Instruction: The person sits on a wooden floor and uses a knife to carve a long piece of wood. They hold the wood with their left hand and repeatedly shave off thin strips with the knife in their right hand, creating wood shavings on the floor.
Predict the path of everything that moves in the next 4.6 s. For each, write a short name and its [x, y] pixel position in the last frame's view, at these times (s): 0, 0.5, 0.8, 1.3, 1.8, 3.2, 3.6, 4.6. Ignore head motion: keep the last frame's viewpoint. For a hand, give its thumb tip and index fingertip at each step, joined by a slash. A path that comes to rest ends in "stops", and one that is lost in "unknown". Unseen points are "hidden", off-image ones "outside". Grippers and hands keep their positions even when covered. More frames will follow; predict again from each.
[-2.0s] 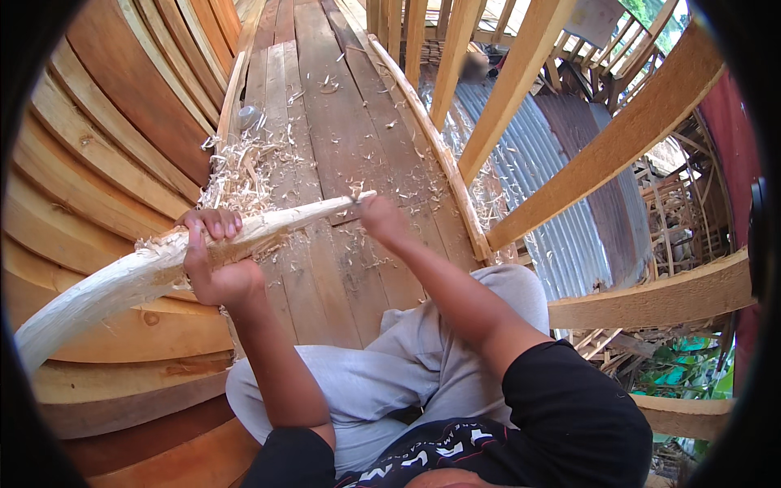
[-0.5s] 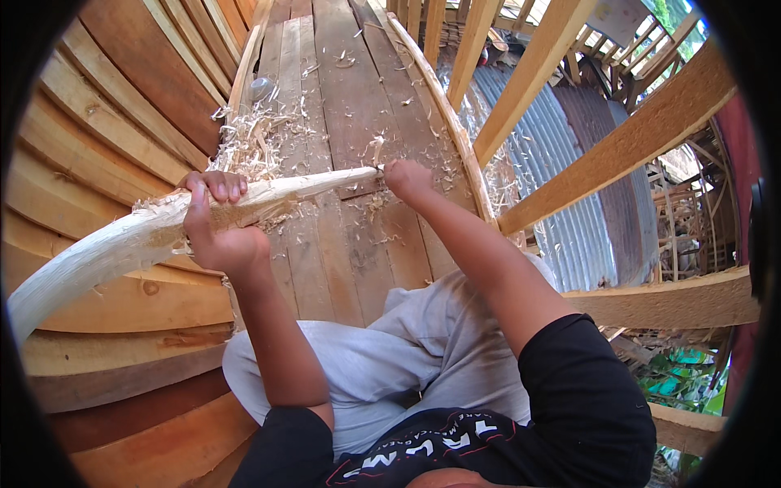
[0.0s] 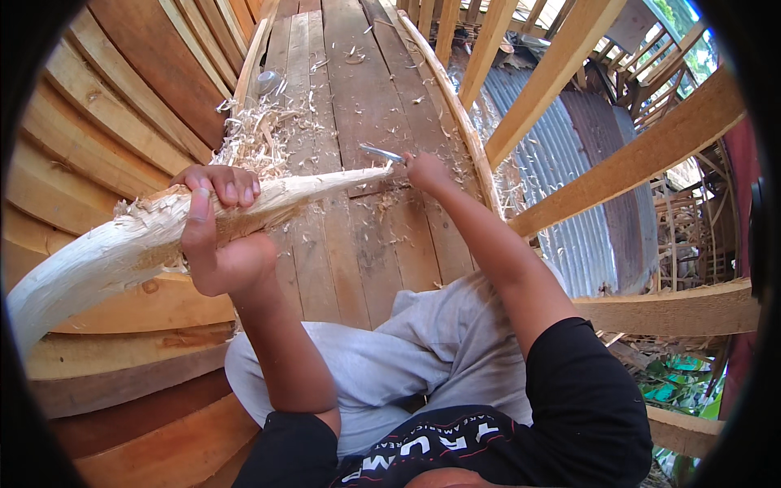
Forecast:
long pale wooden stick: [201, 216] [178, 242] [172, 255] [179, 269] [173, 290] [138, 338] [132, 333] [151, 290]
knife with dark handle: [390, 155] [394, 157] [393, 155] [394, 152] [395, 154] [329, 285] stops
handful of wood shavings: hidden hidden hidden hidden hidden [385, 200] [400, 173] [401, 151]
left hand: [193, 202]/[203, 186] [160, 227]/[172, 207] [155, 247]/[166, 222] [171, 263]/[176, 229] [136, 300]/[149, 262] [80, 360]/[83, 321] [78, 357]/[83, 321] [85, 316]/[95, 284]
right hand: [407, 155]/[418, 168] [382, 162]/[391, 179] [383, 153]/[383, 161] [388, 149]/[390, 153] [415, 146]/[415, 149] [357, 245]/[346, 222] [399, 214]/[382, 180] [411, 155]/[428, 143]

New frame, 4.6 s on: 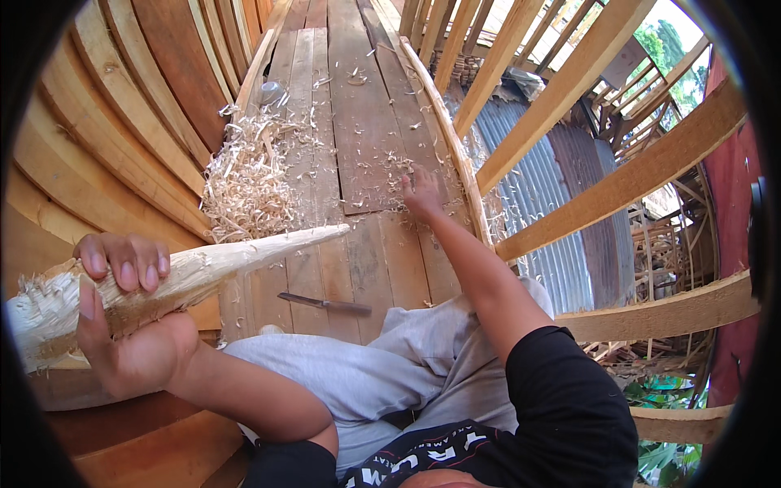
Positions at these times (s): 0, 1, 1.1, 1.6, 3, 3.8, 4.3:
long pale wooden stick: [165, 281] [191, 254] [189, 253] [210, 233] [183, 233] [183, 230] [175, 227]
handful of wood shavings: [397, 173] [381, 169] [381, 169] [381, 169] [375, 172] [288, 149] hidden
left hand: [84, 300]/[98, 265] [118, 252]/[132, 231] [116, 249]/[131, 229] [129, 230]/[139, 215] [123, 220]/[139, 204] [121, 218]/[138, 201] [133, 209]/[152, 185]
right hand: [406, 178]/[422, 167] [431, 177]/[443, 165] [424, 177]/[433, 168] [413, 142]/[423, 132] [350, 180]/[379, 153] [288, 153]/[288, 148] [370, 197]/[371, 192]

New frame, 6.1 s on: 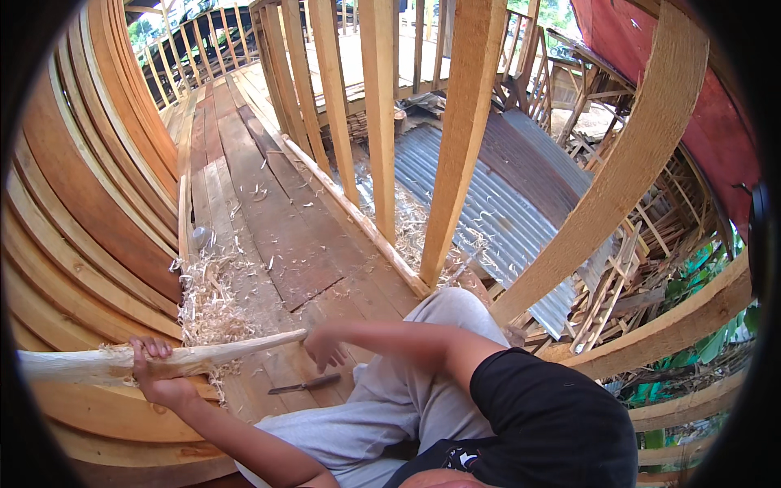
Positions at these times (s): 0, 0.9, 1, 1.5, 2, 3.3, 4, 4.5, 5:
long pale wooden stick: [165, 360] [167, 359] [167, 370] [189, 355] [188, 349] [193, 351] [194, 351] [191, 355] [195, 359]
knife with dark handle: [305, 386] [337, 283] [334, 272] [285, 287] [276, 290] [274, 303] [282, 297] [291, 294] [266, 311]
left hand: [134, 351]/[140, 339] [139, 352]/[143, 342] [140, 365]/[143, 356] [188, 353]/[184, 341] [188, 359]/[185, 343] [188, 358]/[185, 344] [190, 357]/[187, 343] [200, 362]/[194, 350] [202, 378]/[197, 364]
right hand: [324, 374]/[330, 367] [357, 286]/[359, 289] [349, 282]/[358, 287] [304, 291]/[306, 286] [295, 299]/[300, 300] [290, 294]/[303, 312] [297, 289]/[306, 303] [305, 292]/[316, 304] [290, 297]/[302, 309]

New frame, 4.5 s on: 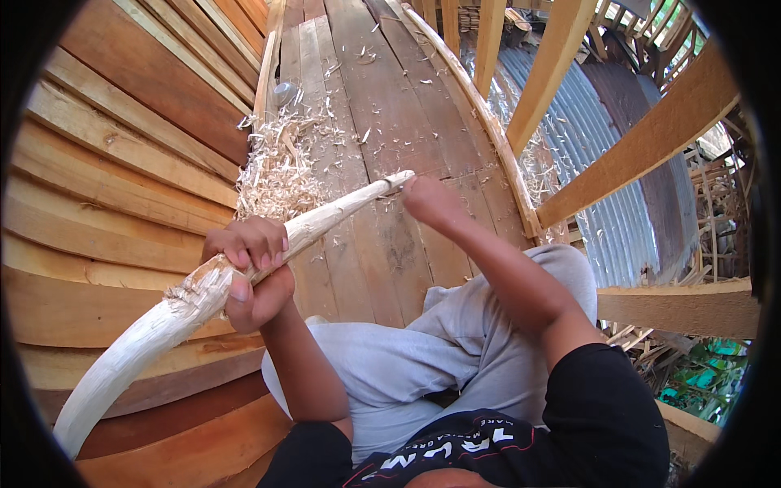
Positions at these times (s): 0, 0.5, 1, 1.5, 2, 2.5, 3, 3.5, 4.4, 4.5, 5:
long pale wooden stick: [229, 271] [236, 274] [235, 271] [227, 266] [224, 276] [222, 279] [208, 291] [214, 285] [218, 264] [216, 261] [217, 253]
knife with dark handle: [389, 183] [354, 198] [413, 180] [392, 183] [350, 195] [400, 181] [398, 179] [372, 187] [422, 175] [420, 173] [402, 163]
left hand: [241, 288]/[237, 260] [241, 306]/[239, 277] [238, 307]/[237, 276] [219, 296]/[225, 268] [227, 304]/[231, 272] [240, 303]/[241, 272] [236, 298]/[241, 268] [233, 300]/[235, 273] [225, 288]/[235, 253] [215, 292]/[225, 237] [195, 263]/[208, 231]
right hand: [406, 184]/[412, 200] [388, 186]/[395, 203] [427, 186]/[431, 193] [413, 185]/[418, 200] [381, 194]/[390, 211] [410, 176]/[416, 194] [414, 176]/[420, 194] [398, 183]/[408, 201] [431, 158]/[429, 180] [425, 163]/[428, 180] [410, 170]/[427, 196]

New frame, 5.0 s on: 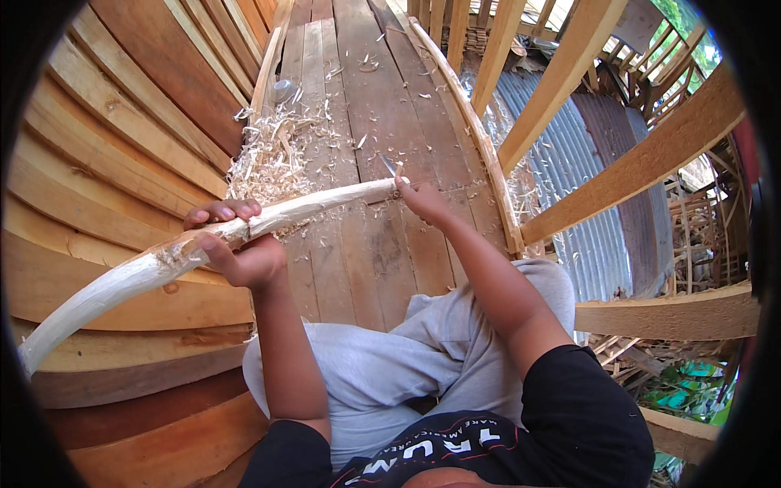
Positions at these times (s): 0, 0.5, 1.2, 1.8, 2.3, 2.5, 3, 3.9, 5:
long pale wooden stick: [216, 237] [210, 257] [202, 265] [204, 260] [205, 259] [205, 259] [205, 258] [201, 259] [204, 344]
knife with dark handle: [393, 172] [383, 173] [386, 192] [382, 187] [382, 189] [384, 191] [383, 189] [394, 185] [443, 171]
left hand: [194, 244]/[207, 214] [150, 292]/[180, 242] [125, 321]/[156, 260] [133, 302]/[162, 256] [132, 301]/[160, 253] [136, 297]/[165, 252] [136, 294]/[164, 253] [131, 299]/[160, 253] [162, 411]/[184, 325]
right hand: [401, 180]/[414, 206] [390, 179]/[413, 203] [394, 188]/[416, 208] [387, 185]/[407, 212] [383, 186]/[406, 213] [382, 191]/[408, 218] [389, 188]/[409, 215] [402, 186]/[415, 205] [445, 161]/[446, 179]

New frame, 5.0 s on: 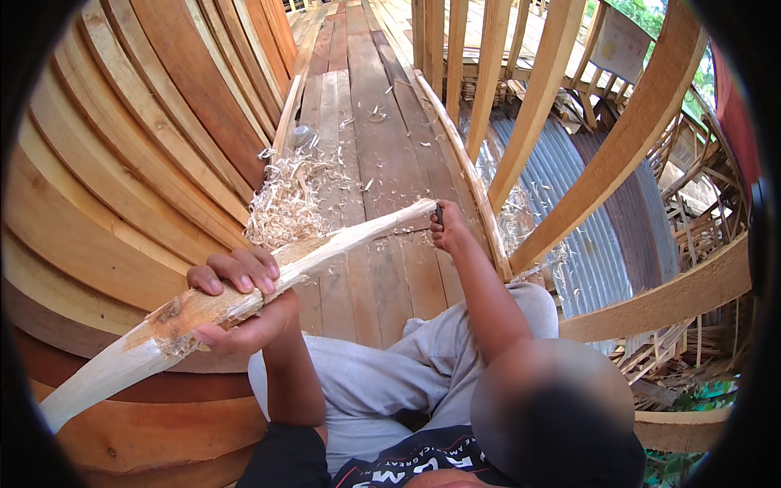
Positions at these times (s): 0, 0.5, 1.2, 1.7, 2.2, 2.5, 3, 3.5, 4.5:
long pale wooden stick: [232, 295] [230, 309] [206, 329] [159, 347] [155, 326] [190, 272] [229, 217] [227, 236] [241, 237]
knife with dark handle: [437, 210] [427, 208] [443, 211] [388, 160] [349, 195] [412, 220] [382, 222] [365, 240] [366, 243]
left hand: [184, 338]/[218, 282] [159, 362]/[191, 301] [114, 434]/[124, 375] [105, 376]/[135, 328] [115, 344]/[145, 301] [178, 256]/[197, 247] [237, 214]/[225, 200] [249, 213]/[239, 207] [259, 218]/[245, 215]
right hand: [439, 201]/[440, 217] [430, 205]/[434, 221] [449, 209]/[446, 220] [401, 128]/[389, 156] [357, 207]/[368, 199] [420, 232]/[425, 228] [392, 239]/[397, 238] [377, 251]/[381, 249] [384, 245]/[388, 258]

